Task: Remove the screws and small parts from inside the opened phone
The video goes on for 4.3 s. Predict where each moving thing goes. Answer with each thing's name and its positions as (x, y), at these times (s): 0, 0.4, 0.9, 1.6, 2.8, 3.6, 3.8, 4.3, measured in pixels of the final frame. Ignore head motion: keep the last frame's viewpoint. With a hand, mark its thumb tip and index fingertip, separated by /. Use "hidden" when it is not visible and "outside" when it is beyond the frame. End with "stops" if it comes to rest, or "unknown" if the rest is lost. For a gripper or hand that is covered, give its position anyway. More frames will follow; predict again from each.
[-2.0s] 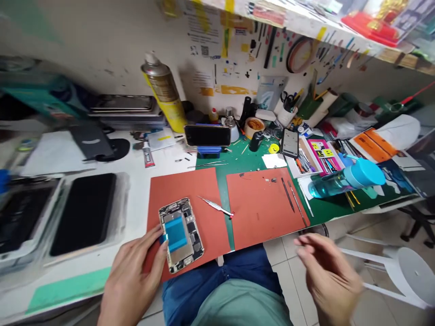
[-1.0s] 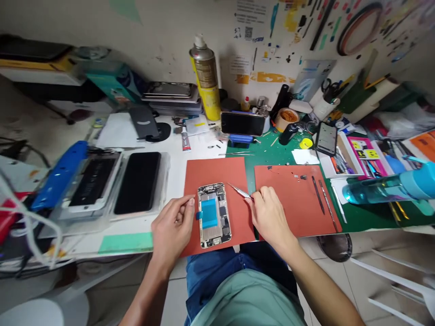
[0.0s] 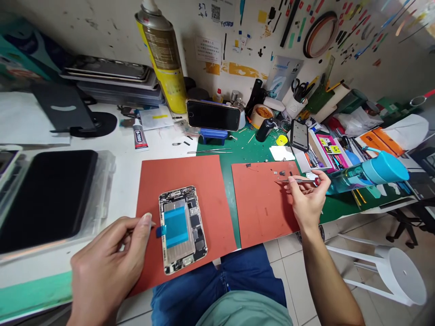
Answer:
silver screwdriver with red cap: (300, 181) (285, 173) (192, 196) (191, 198) (191, 204) (191, 203) (206, 191) (205, 198)
left hand: (150, 220)/(152, 227) (154, 226)/(159, 224) (166, 228)/(162, 221) (160, 229)/(165, 229) (161, 229)/(166, 230) (172, 234)/(165, 223) (152, 243)/(169, 226) (169, 250)/(196, 229)
right hand: (290, 178)/(310, 172) (273, 171)/(297, 154) (188, 199)/(201, 177) (187, 202)/(200, 179) (184, 213)/(193, 188) (186, 210)/(194, 185) (200, 198)/(208, 169) (203, 200)/(198, 178)

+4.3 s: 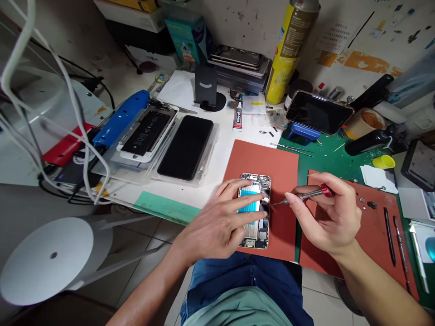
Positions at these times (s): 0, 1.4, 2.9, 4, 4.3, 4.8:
silver screwdriver with red cap: (302, 197) (294, 197) (283, 207) (279, 210) stops
left hand: (242, 223)/(267, 217) (245, 223)/(268, 216) (246, 225)/(264, 222) (249, 225)/(261, 215) stops
right hand: (290, 195)/(310, 174) (282, 196)/(294, 174) (277, 203)/(278, 211) (280, 209)/(281, 225) stops

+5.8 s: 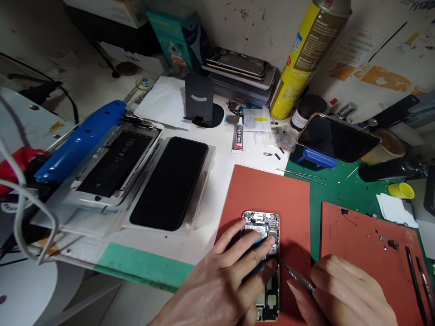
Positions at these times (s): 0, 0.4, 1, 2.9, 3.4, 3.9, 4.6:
silver screwdriver with red cap: (303, 282) (303, 282) (306, 279) (320, 251) stops
right hand: (304, 270)/(310, 306) (308, 272)/(308, 302) (301, 274)/(303, 301) outside outside unknown

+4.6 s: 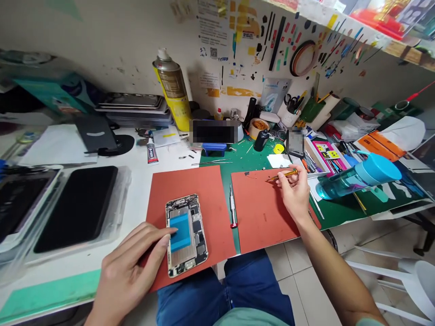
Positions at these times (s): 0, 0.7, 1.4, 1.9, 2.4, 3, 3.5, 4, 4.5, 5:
thin gold screwdriver: (284, 176) (282, 175) (270, 200) (268, 207) hidden hidden (268, 208) stops
metal tweezers: (216, 163) (216, 163) (216, 163) (216, 163) hidden hidden (254, 151) (286, 171) stops
right hand: (281, 174)/(288, 168) (280, 174)/(287, 167) (268, 199)/(270, 204) (282, 206)/(278, 208) (213, 166)/(213, 167) (205, 162)/(206, 169) (255, 149)/(249, 153) (278, 172)/(282, 171) (275, 176)/(277, 176) (274, 176)/(276, 176)

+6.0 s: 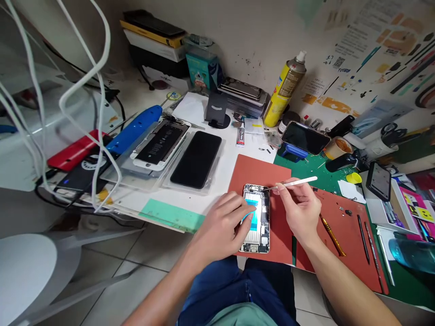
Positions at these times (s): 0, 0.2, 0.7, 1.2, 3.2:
metal tweezers: (294, 183) (291, 182) (290, 182) (305, 183) (376, 243)
left hand: (250, 216)/(258, 213) (251, 217)/(258, 214) (251, 217)/(258, 214) (248, 216)/(257, 214) (202, 190)/(196, 166)
right hand: (280, 186)/(282, 185) (277, 186)/(279, 185) (277, 187)/(278, 185) (293, 185)/(297, 182) unknown

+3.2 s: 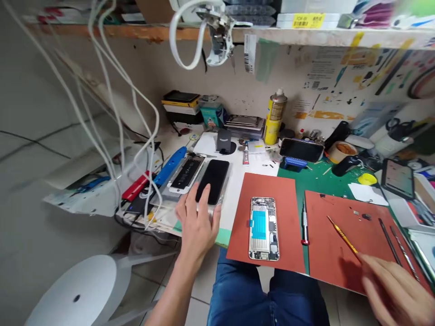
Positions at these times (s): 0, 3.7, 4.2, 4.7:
thin gold screwdriver: (345, 238) (354, 236) (329, 207) (298, 173)
left hand: (217, 204)/(210, 186) (247, 220)/(249, 222) (247, 224)/(247, 226) (246, 225)/(247, 226)

